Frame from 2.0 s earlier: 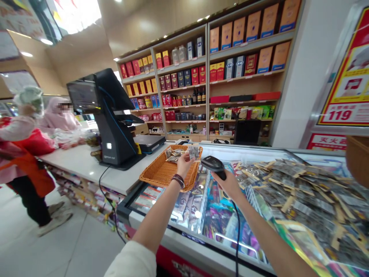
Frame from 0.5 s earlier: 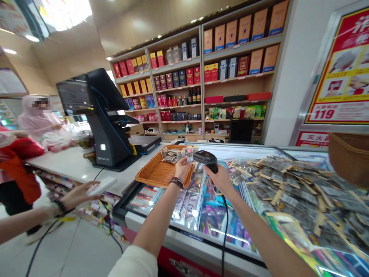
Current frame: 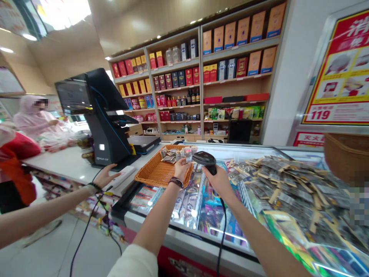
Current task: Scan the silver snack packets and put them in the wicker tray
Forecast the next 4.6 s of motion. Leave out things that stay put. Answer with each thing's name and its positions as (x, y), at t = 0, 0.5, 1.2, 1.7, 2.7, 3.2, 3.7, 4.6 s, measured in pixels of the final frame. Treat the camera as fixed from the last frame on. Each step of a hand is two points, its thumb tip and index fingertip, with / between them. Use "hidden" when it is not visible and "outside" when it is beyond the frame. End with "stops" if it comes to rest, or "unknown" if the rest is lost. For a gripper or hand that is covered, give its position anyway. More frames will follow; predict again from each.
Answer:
black barcode scanner: (206, 160) (203, 161) (214, 160) (312, 160) (227, 148) (203, 158) (202, 160) (200, 163)
silver snack packet: (188, 154) (188, 154) (194, 153) (249, 157) hidden hidden hidden hidden
left hand: (194, 162)/(189, 160) (195, 162)/(189, 161) (199, 160)/(194, 158) (249, 161)/(246, 160) (180, 157)/(175, 154) (183, 162)/(182, 162) (190, 156)/(188, 156) (187, 157)/(184, 155)
right hand: (202, 166)/(206, 174) (199, 166)/(203, 173) (209, 165)/(213, 173) (303, 162)/(311, 174) (222, 151)/(225, 159) (201, 163)/(203, 167) (200, 164)/(202, 169) (199, 170)/(201, 172)

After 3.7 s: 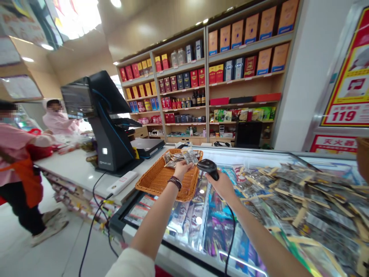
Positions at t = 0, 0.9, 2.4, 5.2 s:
black barcode scanner: (208, 168) (206, 173) (300, 172) hidden
left hand: (195, 163)/(192, 162) (191, 164)/(188, 162) (216, 170)/(217, 164) (182, 170)/(177, 168)
right hand: (206, 173)/(208, 178) (205, 180)/(207, 183) (296, 179)/(301, 183) unknown

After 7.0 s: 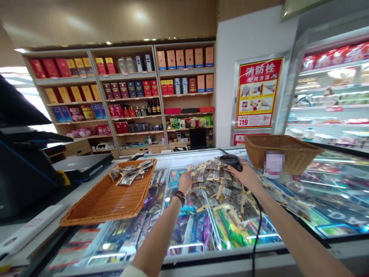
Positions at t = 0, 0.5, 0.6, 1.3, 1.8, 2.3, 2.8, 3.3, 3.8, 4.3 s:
black barcode scanner: (232, 162) (190, 161) (184, 161) (167, 162) (157, 168) (161, 180) (164, 179) (162, 182) (162, 182) (189, 167)
silver snack packet: hidden hidden hidden hidden (136, 181) (141, 175) (146, 167) (149, 168) (148, 169) (163, 166)
left hand: (191, 178)/(193, 172) (155, 176)/(158, 171) (148, 175)/(149, 170) (138, 175)/(134, 169) (135, 182)/(132, 184) unknown
right hand: (228, 166)/(233, 173) (187, 166)/(191, 172) (181, 166)/(185, 172) (163, 167)/(168, 173) (154, 174)/(159, 178) (158, 186)/(163, 190) (161, 187)/(164, 189) (160, 189)/(163, 192) (160, 190)/(163, 192) (186, 172)/(191, 179)

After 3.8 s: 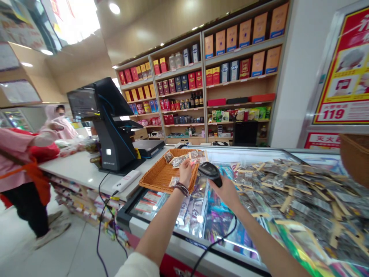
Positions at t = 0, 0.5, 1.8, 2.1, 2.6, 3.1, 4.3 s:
black barcode scanner: (211, 172) (244, 163) (219, 158) (203, 163) (200, 170) (202, 168) (326, 168)
silver snack packet: (197, 157) (210, 157) hidden hidden hidden hidden hidden
silver snack packet: (174, 182) (174, 182) (174, 182) (177, 176) (184, 161) (183, 162) hidden
left hand: (195, 160)/(193, 160) (206, 158)/(204, 156) (178, 180)/(179, 172) (178, 184)/(173, 180) (190, 169)/(185, 166) (189, 170)/(183, 168) unknown
right hand: (209, 179)/(212, 182) (241, 169)/(245, 177) (216, 164)/(219, 168) (201, 169)/(204, 173) (199, 176)/(201, 177) (199, 173)/(204, 180) (315, 172)/(326, 185)

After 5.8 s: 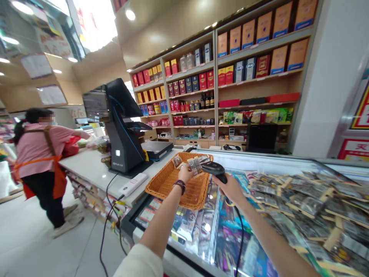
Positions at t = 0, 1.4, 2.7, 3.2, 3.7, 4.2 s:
black barcode scanner: (215, 170) (330, 179) (211, 160) (207, 166) (210, 172) (210, 181)
right hand: (211, 175)/(217, 183) (320, 184)/(330, 197) (209, 165)/(213, 171) (203, 171)/(207, 177) (208, 178)/(212, 185) (208, 188)/(211, 194)

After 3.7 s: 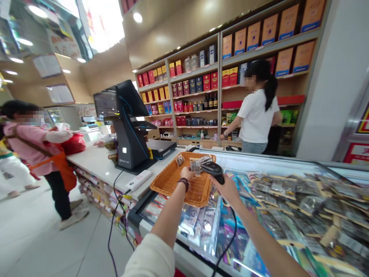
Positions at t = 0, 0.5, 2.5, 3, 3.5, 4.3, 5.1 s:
black barcode scanner: (213, 170) (213, 178) (319, 181) (231, 162) (223, 169) (216, 169) (238, 167)
silver snack packet: hidden hidden (202, 168) (202, 168) (200, 171) (201, 165) (211, 163)
right hand: (210, 176)/(214, 182) (211, 185)/(213, 190) (313, 187)/(320, 200) (228, 167)/(232, 175) (221, 173)/(224, 179) (213, 175)/(216, 182) (235, 174)/(239, 183)

